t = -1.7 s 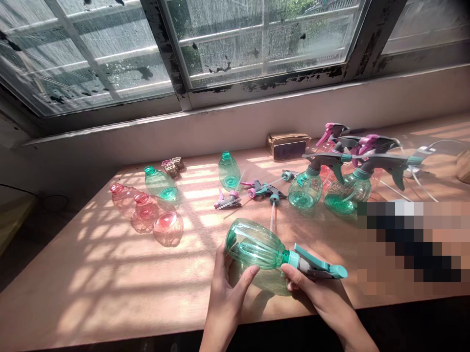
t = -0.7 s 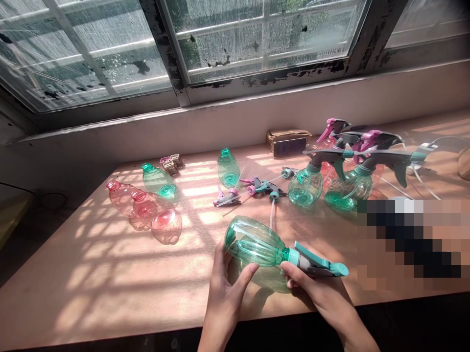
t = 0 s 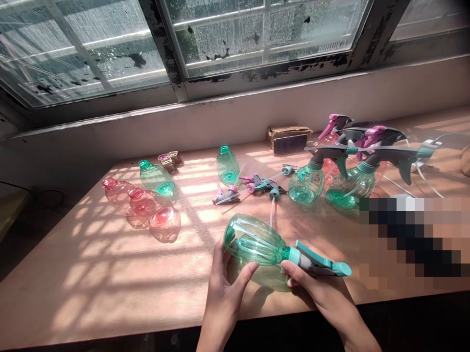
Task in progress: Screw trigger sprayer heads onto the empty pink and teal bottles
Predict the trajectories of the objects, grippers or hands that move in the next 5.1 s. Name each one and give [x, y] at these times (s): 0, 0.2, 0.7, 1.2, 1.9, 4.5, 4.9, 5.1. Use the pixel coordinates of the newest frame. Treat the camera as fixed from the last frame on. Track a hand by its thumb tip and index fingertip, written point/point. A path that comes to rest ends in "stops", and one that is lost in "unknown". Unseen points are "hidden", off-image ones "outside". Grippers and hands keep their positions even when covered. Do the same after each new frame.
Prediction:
teal spray bottle with trigger head: [266, 244] [266, 245] [266, 245] [266, 244] [266, 247] hidden [340, 209] [330, 201]
left hand: [252, 258]/[234, 231] [253, 258]/[233, 230] [253, 258]/[234, 230] [252, 258]/[234, 233] [254, 262]/[234, 239] [264, 275]/[256, 242] [262, 272]/[257, 245] [258, 266]/[257, 250]

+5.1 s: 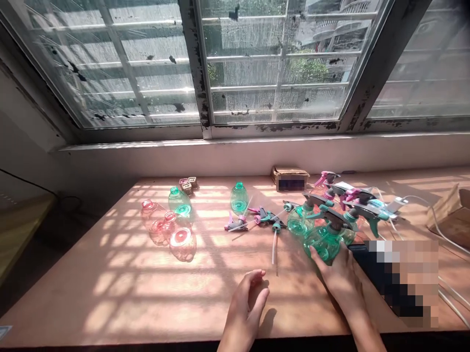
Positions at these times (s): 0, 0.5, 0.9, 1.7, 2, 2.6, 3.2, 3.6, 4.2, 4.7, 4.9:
clear pink bottle: [179, 237] [179, 237] [179, 237] [178, 229] [184, 232] [185, 271] [204, 266] [207, 263] [200, 278] [192, 283] [181, 287]
pink and grey trigger sprayer head: [261, 216] [261, 216] [261, 216] [261, 216] [261, 220] [258, 225] [252, 227] [250, 230] [253, 230] [241, 245] [225, 262]
pink and grey trigger sprayer head: [236, 225] [236, 225] [236, 225] [236, 225] [236, 225] [236, 225] [236, 225] [226, 240] [224, 242] [219, 249] [202, 275]
left hand: [268, 289]/[266, 275] [259, 278]/[261, 289] [239, 279]/[245, 285] [182, 225]/[169, 220] [190, 227]/[179, 221] [185, 290]/[186, 259] [197, 288]/[211, 254] [205, 282]/[213, 247] [202, 301]/[206, 264] [193, 305]/[196, 268] [185, 304]/[189, 270]
right hand: [313, 246]/[340, 239] [306, 249]/[337, 243] [302, 251]/[334, 242] [258, 256]/[252, 236] [249, 223]/[250, 215] [258, 231]/[252, 224] [252, 234]/[246, 227] [246, 238]/[244, 230] [249, 235]/[249, 227] [238, 251]/[236, 242] [230, 268]/[224, 258]

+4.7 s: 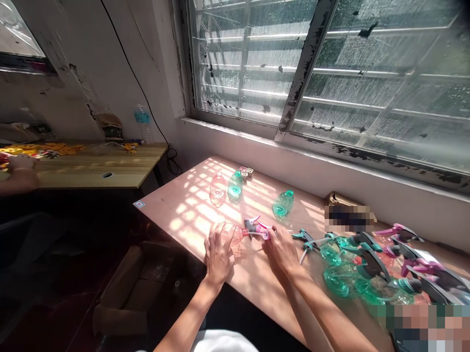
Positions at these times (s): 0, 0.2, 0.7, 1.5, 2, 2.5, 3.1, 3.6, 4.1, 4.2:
clear pink bottle: [229, 235] [223, 232] [230, 221] [215, 215] [159, 262] [158, 291] [171, 257] [265, 292] [282, 281] [280, 270]
pink and grey trigger sprayer head: [269, 235] [255, 237] [261, 221] [243, 205] [167, 254] [157, 285] [205, 258] [313, 323] [322, 311] [314, 298]
pink and grey trigger sprayer head: [253, 227] [237, 234] [238, 234] [234, 229] stops
left hand: [225, 248]/[235, 227] [221, 243]/[232, 226] [229, 232]/[229, 212] [222, 232]/[206, 204] [143, 257]/[176, 237] [170, 272]/[180, 265] [148, 249]/[177, 234] [267, 331]/[255, 253] [283, 308]/[273, 247] [282, 285]/[276, 249]
right hand: [265, 238]/[266, 231] [256, 243]/[254, 234] [255, 226]/[254, 218] [235, 212]/[236, 208] [169, 261]/[173, 256] [161, 291]/[167, 279] [189, 267]/[201, 257] [299, 303]/[298, 300] [309, 300]/[311, 291] [301, 291]/[305, 283]

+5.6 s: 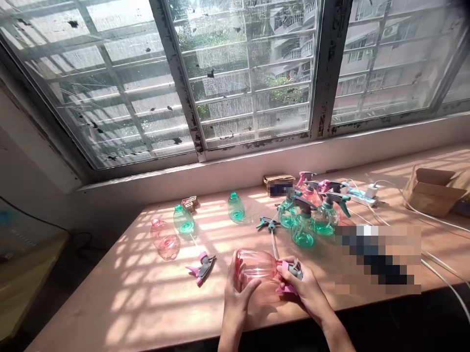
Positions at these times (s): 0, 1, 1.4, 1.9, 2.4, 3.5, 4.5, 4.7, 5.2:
left hand: [257, 275]/[238, 252] [254, 271]/[235, 257] [251, 270]/[234, 259] [254, 273]/[237, 258] [258, 274]/[237, 257] [254, 270]/[236, 257] [256, 271]/[235, 254] [254, 268]/[231, 256] [252, 266]/[234, 255]
right hand: [277, 265]/[279, 264] [272, 267]/[274, 265] [270, 271]/[274, 265] [273, 269]/[276, 266] [274, 268]/[278, 265] [272, 271]/[276, 265] [274, 267]/[278, 263] [271, 271]/[275, 265] [269, 272]/[274, 267]

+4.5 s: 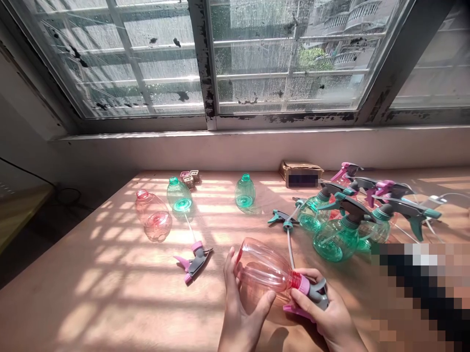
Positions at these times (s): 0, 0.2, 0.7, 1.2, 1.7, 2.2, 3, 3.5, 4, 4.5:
left hand: [265, 284]/[236, 252] [262, 280]/[231, 252] [260, 277]/[235, 252] [263, 276]/[238, 252] [263, 275]/[238, 252] [270, 281]/[243, 251] [266, 281]/[242, 252] [269, 285]/[242, 253] [272, 287]/[244, 251] [276, 290]/[244, 250]

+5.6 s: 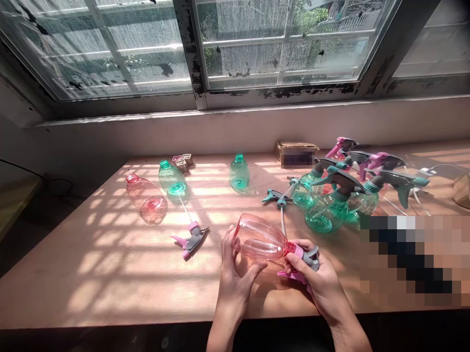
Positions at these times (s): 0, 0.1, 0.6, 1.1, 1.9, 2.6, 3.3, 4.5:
right hand: [288, 252]/[289, 245] [283, 257]/[286, 248] [285, 257]/[287, 248] [285, 256]/[287, 248] [280, 260]/[283, 249] [290, 253]/[290, 244] [286, 254]/[288, 244] [283, 257]/[286, 247]

